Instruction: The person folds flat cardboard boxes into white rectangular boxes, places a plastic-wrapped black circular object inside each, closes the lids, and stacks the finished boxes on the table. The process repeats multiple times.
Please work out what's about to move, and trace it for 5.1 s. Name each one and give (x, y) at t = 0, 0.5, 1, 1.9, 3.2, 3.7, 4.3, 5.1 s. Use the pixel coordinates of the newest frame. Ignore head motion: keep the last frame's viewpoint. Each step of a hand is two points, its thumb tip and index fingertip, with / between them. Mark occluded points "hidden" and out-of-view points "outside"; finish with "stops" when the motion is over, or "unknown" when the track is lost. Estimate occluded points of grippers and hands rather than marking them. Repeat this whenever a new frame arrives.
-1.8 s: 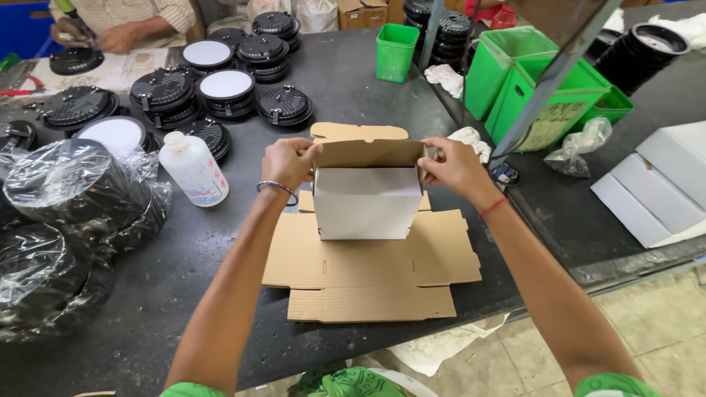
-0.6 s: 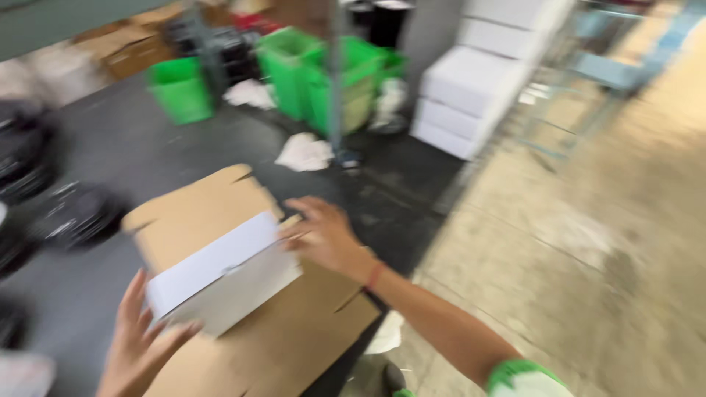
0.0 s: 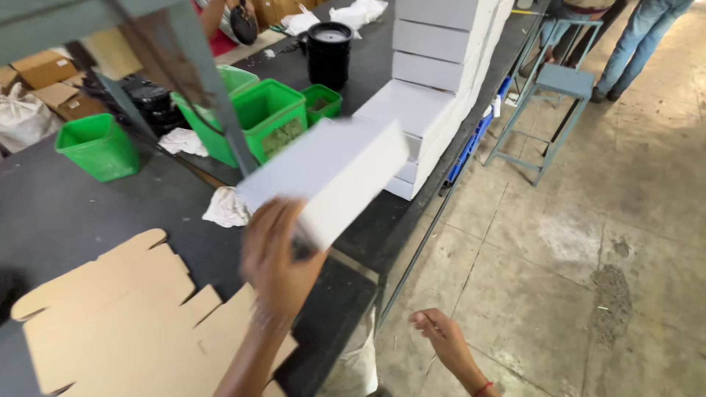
white folded cardboard box: (325, 180) (404, 99) (409, 90) hidden hidden hidden hidden hidden
brown and white foldable cardboard box: (138, 336) (138, 336) (138, 336) (174, 389) (171, 382) (161, 396) (182, 371) outside
left hand: (315, 244)/(296, 211) (421, 161)/(418, 115) (430, 144)/(427, 101) outside outside outside outside outside
right hand: (420, 316)/(413, 319) (458, 323)/(452, 333) (439, 320)/(436, 332) (285, 334)/(301, 296) (279, 340)/(273, 326) outside (208, 334)/(222, 306) (209, 314)/(207, 321)

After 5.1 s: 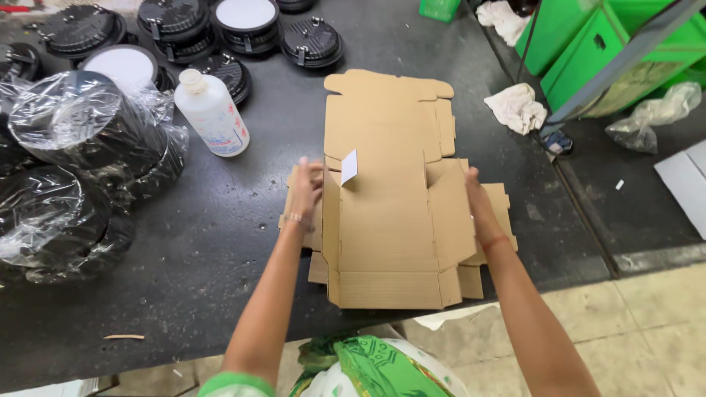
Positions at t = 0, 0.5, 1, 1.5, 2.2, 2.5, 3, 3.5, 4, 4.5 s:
brown and white foldable cardboard box: (386, 215) (387, 216) (387, 207) (397, 203) (398, 205) (399, 205) (399, 205) (385, 201) (389, 199) (393, 193)
left hand: (306, 162)/(318, 169) (368, 307)/(365, 275) (282, 255)/(286, 234) (335, 146)/(361, 158) (329, 202)/(335, 182) (345, 206)/(342, 178) (363, 217)/(328, 196) (326, 223)/(315, 196) (322, 240)/(310, 213) (443, 262)/(436, 196)
right hand: (466, 179)/(448, 182) (417, 310)/(420, 295) (414, 282)/(403, 273) (426, 281)/(416, 269) (414, 282)/(382, 258) (394, 281)/(364, 268) (395, 282)/(396, 272) (381, 280)/(385, 274) (380, 276)/(382, 270) (484, 214)/(471, 206)

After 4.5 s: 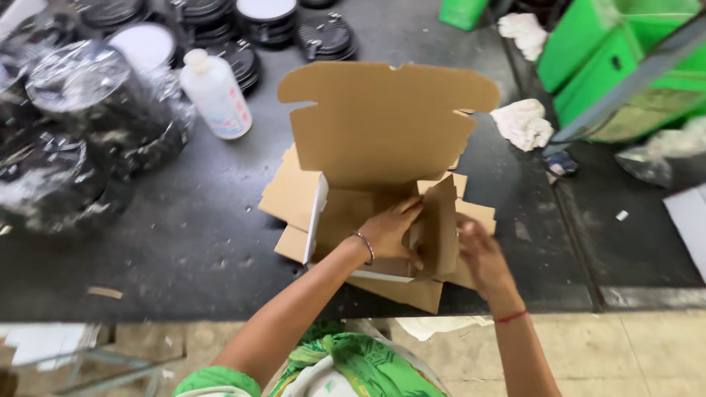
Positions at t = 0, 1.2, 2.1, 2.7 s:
brown and white foldable cardboard box: (381, 193) (398, 214) (396, 200) (386, 192)
left hand: (419, 268)/(422, 201) (437, 217)/(441, 218) (442, 205)/(447, 203) (336, 123)/(321, 125)
right hand: (467, 226)/(458, 217) (426, 257)/(447, 235) (443, 243)/(451, 218) (451, 143)/(468, 136)

